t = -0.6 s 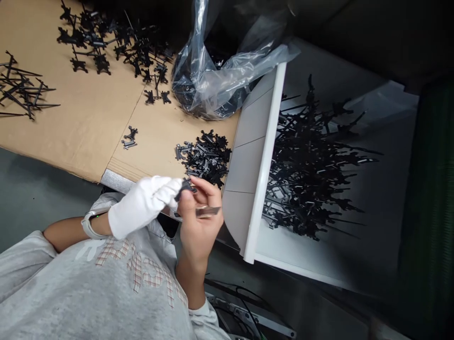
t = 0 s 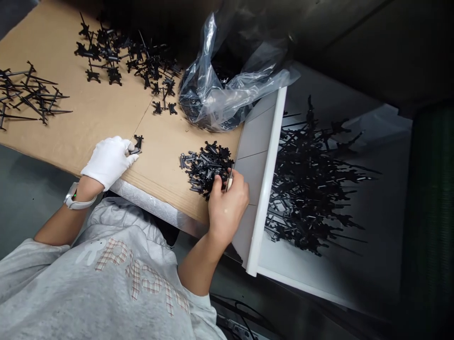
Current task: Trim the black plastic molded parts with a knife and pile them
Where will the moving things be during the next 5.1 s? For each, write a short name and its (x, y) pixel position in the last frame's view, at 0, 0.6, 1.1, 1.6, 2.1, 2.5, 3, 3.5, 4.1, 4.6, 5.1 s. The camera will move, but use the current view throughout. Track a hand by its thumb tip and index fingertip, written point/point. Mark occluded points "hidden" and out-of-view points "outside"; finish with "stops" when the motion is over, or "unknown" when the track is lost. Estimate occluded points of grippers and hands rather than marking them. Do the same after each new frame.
metal craft knife: (229, 181) (186, 196) (210, 214) (213, 221) (216, 233) (186, 234) (180, 238) (179, 239) (179, 243) (190, 226) (203, 215)
black plastic molded part: (138, 142) (165, 189) (180, 203) (183, 213) (194, 212) (176, 218) (179, 225) (180, 231) stops
left hand: (136, 155)/(131, 153) (163, 192)/(154, 192) (168, 200)/(161, 188) (171, 194)/(156, 195) (182, 209)/(163, 201) (167, 196)/(154, 213) (172, 199)/(154, 215) (176, 209)/(156, 223) (177, 210)/(160, 224) (180, 208)/(161, 233) (178, 206)/(163, 237)
right hand: (219, 176)/(223, 170) (165, 184)/(163, 178) (181, 198)/(184, 195) (167, 213)/(183, 199) (184, 220)/(185, 208) (183, 241)/(174, 209) (174, 242)/(165, 221) (176, 241)/(163, 228) (174, 249)/(157, 235) (183, 232)/(184, 212) (197, 221)/(191, 204)

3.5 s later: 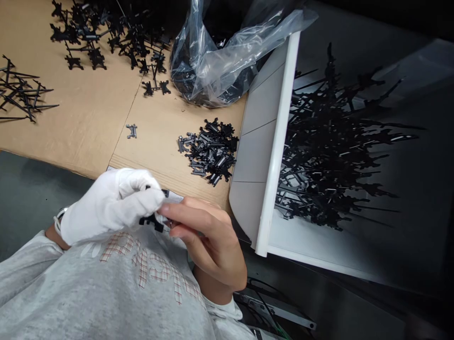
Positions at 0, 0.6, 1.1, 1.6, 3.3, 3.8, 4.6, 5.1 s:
metal craft knife: (170, 225) (170, 229) (182, 210) (197, 196) (175, 204) (203, 203) (178, 203) (178, 205)
black plastic molded part: (154, 213) (155, 216) (152, 217) (151, 220) (168, 198) (173, 200) (167, 194) hidden
left hand: (167, 193)/(148, 210) (168, 194)/(153, 210) (171, 192)/(152, 220) (169, 190)/(156, 224) unknown
right hand: (168, 227)/(151, 214) (167, 235)/(145, 222) (177, 217)/(172, 195) (191, 204)/(183, 185) (165, 211)/(158, 180) (170, 207)/(168, 188) (166, 209)/(166, 166) (168, 213)/(167, 167)

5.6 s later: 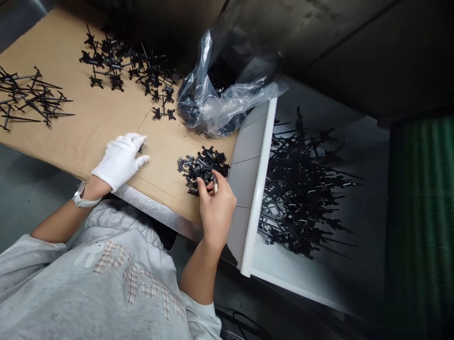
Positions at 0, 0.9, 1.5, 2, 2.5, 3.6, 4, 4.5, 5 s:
metal craft knife: (215, 184) (208, 211) (180, 219) (170, 217) (175, 220) (199, 216) (182, 221) (193, 226) (180, 234)
black plastic molded part: (141, 146) (175, 202) (161, 203) (163, 216) (165, 223) (175, 199) (180, 207) (172, 220) (165, 239)
left hand: (147, 159)/(147, 145) (172, 208)/(172, 186) (167, 181)/(165, 198) (184, 186)/(167, 193) (180, 188)/(166, 202) (174, 190)/(176, 188) (187, 198)/(185, 198) (170, 199)/(162, 215) (168, 212)/(159, 227)
right hand: (199, 178)/(207, 170) (186, 190)/(178, 194) (177, 224)/(172, 193) (163, 222)/(161, 192) (164, 228)/(161, 202) (177, 201)/(174, 205) (177, 199)/(171, 206) (185, 229)/(192, 203) (180, 230)/(172, 210)

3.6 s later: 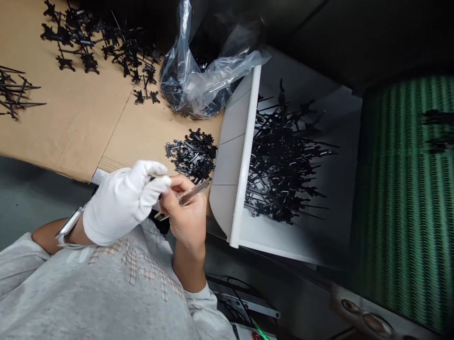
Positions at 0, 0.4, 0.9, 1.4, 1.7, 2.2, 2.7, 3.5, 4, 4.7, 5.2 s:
metal craft knife: (186, 196) (170, 204) (180, 206) (167, 216) (169, 219) (161, 218) (215, 216) (205, 203) (165, 166) (145, 152) (123, 165)
black plastic molded part: (157, 181) (163, 189) (155, 202) (147, 218) (152, 203) (153, 201) hidden hidden hidden hidden hidden
black plastic sprue: (146, 85) (146, 85) (146, 85) (146, 85) (146, 85) (146, 85) (146, 85) (146, 92) (145, 162) (98, 144) (107, 160)
black plastic molded part: hidden hidden hidden hidden hidden hidden hidden (153, 105) (155, 144) (134, 155) (138, 151)
black plastic molded part: hidden hidden hidden hidden hidden hidden hidden hidden (149, 177) (109, 162) (109, 178)
black plastic molded part: hidden hidden hidden hidden hidden hidden hidden hidden (136, 144) (88, 125) (107, 145)
left hand: (160, 174)/(162, 173) (171, 180)/(172, 181) (155, 183)/(148, 200) (154, 196)/(146, 212) (154, 184)/(146, 199) (156, 181)/(148, 195) (179, 168)/(173, 171) (152, 87)/(150, 98) (137, 152)/(140, 165) (101, 132)/(106, 139) (96, 148)/(90, 137)
right hand: (162, 184)/(162, 190) (163, 182)/(159, 191) (173, 211)/(176, 183) (167, 212)/(156, 192) (163, 221)/(160, 198) (155, 222)/(146, 207) (192, 201)/(197, 206) (188, 185)/(181, 188) (163, 142)/(153, 160) (137, 152)/(137, 159) (105, 161)/(99, 161)

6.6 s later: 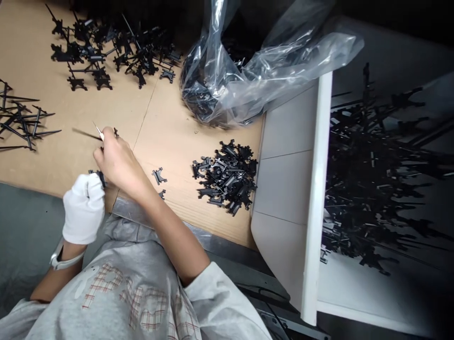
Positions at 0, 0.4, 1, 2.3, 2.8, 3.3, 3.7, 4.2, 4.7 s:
metal craft knife: (101, 135) (168, 178) (191, 204) (197, 277) (215, 262) (188, 286) (190, 289) (170, 293) (171, 290)
black plastic sprue: (92, 136) (102, 146) stops
black plastic molded part: (162, 195) (162, 195) (167, 195) (173, 274) (167, 287) (164, 296) (162, 275) (160, 266) (160, 264)
black plastic molded part: (98, 177) (144, 165) (148, 168) stops
left hand: (93, 176)/(92, 192) (142, 168)/(139, 174) (138, 162)/(132, 146) (177, 234)/(160, 260) (170, 244)/(153, 271) (170, 248)/(153, 275) (164, 233)/(144, 258) (173, 229)/(141, 250) (179, 228)/(146, 239)
right hand: (101, 147)/(98, 142) (154, 185)/(148, 178) (161, 201)/(171, 203) (192, 279)/(172, 252) (207, 264)/(190, 242) (183, 287)/(167, 266) (181, 293)/(172, 274) (167, 297)/(148, 286) (166, 291)/(156, 273)

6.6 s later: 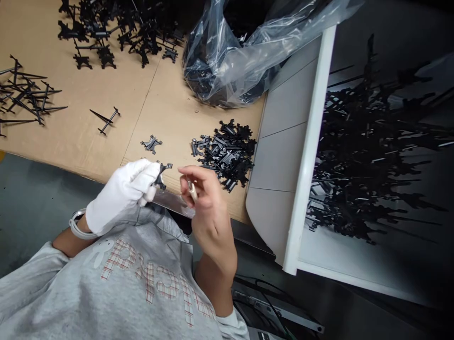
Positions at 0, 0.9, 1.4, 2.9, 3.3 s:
metal craft knife: (193, 192) (179, 214) (174, 233) (204, 199) (205, 195)
black plastic molded part: (161, 176) (165, 210) (160, 203) (161, 176) (161, 176)
left hand: (162, 167)/(153, 187) (161, 194)/(144, 217) (155, 189)/(140, 208) (153, 157)/(145, 158) (152, 143)/(152, 142)
right hand: (180, 189)/(172, 173) (180, 215)/(169, 193) (173, 232)/(161, 211) (202, 199)/(195, 186) (207, 197)/(199, 183)

